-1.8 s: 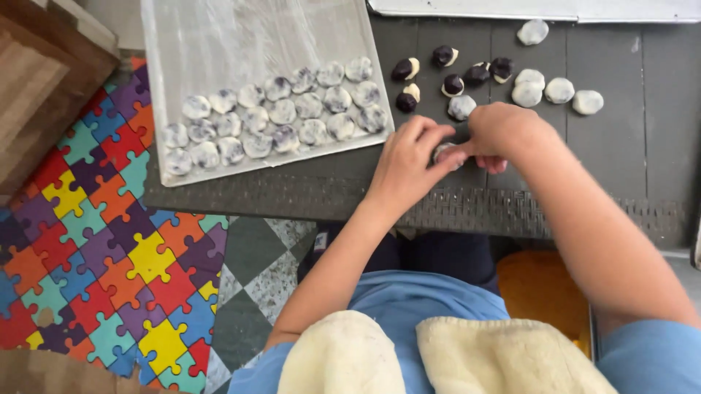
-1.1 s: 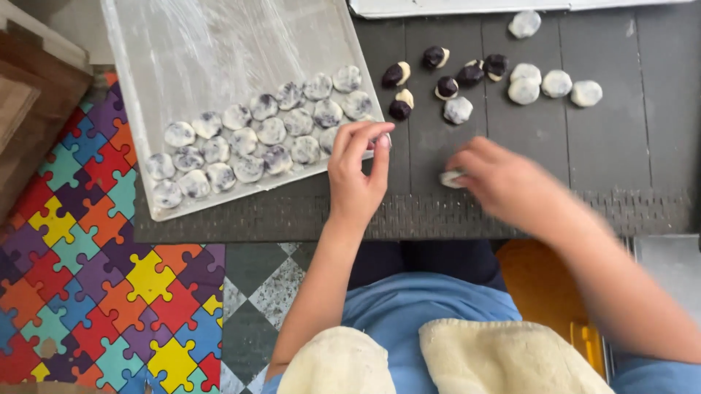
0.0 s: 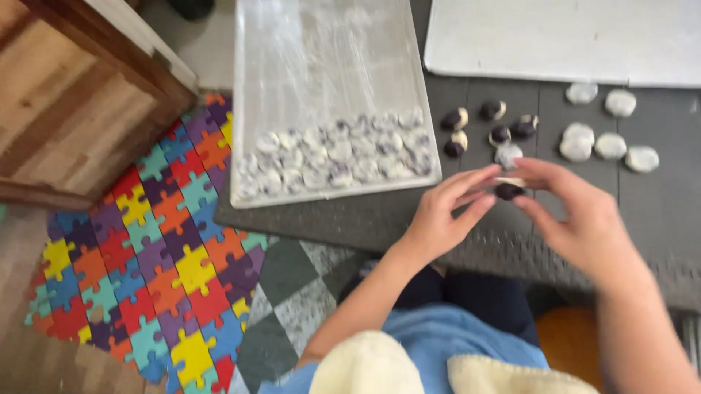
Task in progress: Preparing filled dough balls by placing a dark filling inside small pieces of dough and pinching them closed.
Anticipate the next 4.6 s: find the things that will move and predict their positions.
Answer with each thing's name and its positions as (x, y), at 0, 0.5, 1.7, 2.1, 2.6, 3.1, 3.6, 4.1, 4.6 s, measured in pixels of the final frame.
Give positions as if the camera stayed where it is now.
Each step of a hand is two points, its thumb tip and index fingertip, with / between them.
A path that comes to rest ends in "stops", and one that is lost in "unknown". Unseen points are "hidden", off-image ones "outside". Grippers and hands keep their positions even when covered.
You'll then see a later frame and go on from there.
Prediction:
dough piece with dark filling: (509, 188) (515, 200) (498, 195) (501, 196) (497, 199) (497, 195) (495, 198) (500, 194) (546, 159)
left hand: (486, 199)/(491, 168) (508, 207)/(512, 191) (498, 205)/(494, 190) (496, 202)/(501, 190) (499, 207)/(499, 178) (490, 193)/(493, 178) (505, 208)/(499, 190) (438, 149)/(443, 139) (432, 151)/(442, 143)
right hand: (522, 198)/(521, 162) (521, 206)/(524, 179) (507, 203)/(506, 195) (508, 210)/(511, 187) (502, 202)/(504, 192) (522, 182)/(517, 175) (491, 206)/(531, 217) (500, 190)/(498, 171) (569, 161)/(561, 151)

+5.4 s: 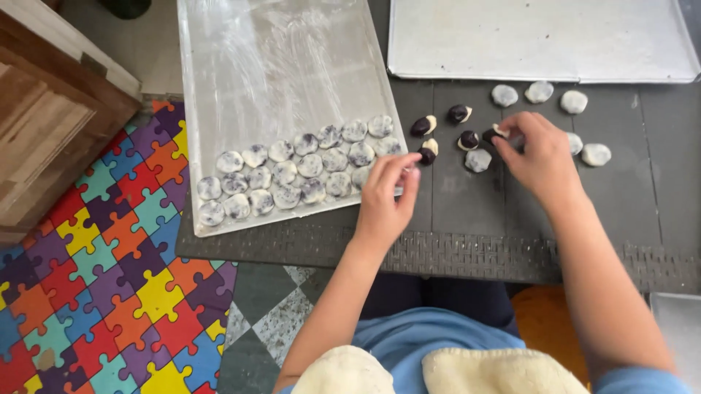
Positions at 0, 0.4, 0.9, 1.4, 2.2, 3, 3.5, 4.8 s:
dough piece with dark filling: (496, 135) (493, 205) (511, 222) (521, 219) (524, 221) (501, 227) (499, 223) (506, 212)
left hand: (417, 173)/(422, 158) (487, 217)/(489, 194) (513, 232)/(513, 205) (511, 216)/(523, 200) (519, 220)/(519, 209) (496, 230)/(497, 214) (494, 218)/(497, 209) (496, 220)/(505, 213)
right hand: (497, 143)/(504, 133) (495, 214)/(495, 196) (525, 224)/(523, 210) (524, 221)/(525, 210) (524, 227)/(526, 204) (504, 226)/(508, 218) (509, 233)/(511, 221) (515, 218)/(514, 207)

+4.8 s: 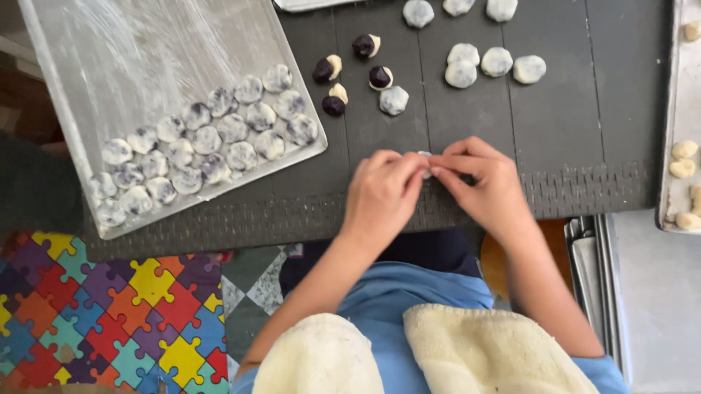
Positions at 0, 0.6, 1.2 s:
left hand: (417, 174)/(422, 165) (435, 179)/(425, 162) (380, 89)/(393, 58)
right hand: (437, 169)/(434, 157) (427, 175)/(462, 182) (432, 178)/(410, 153)

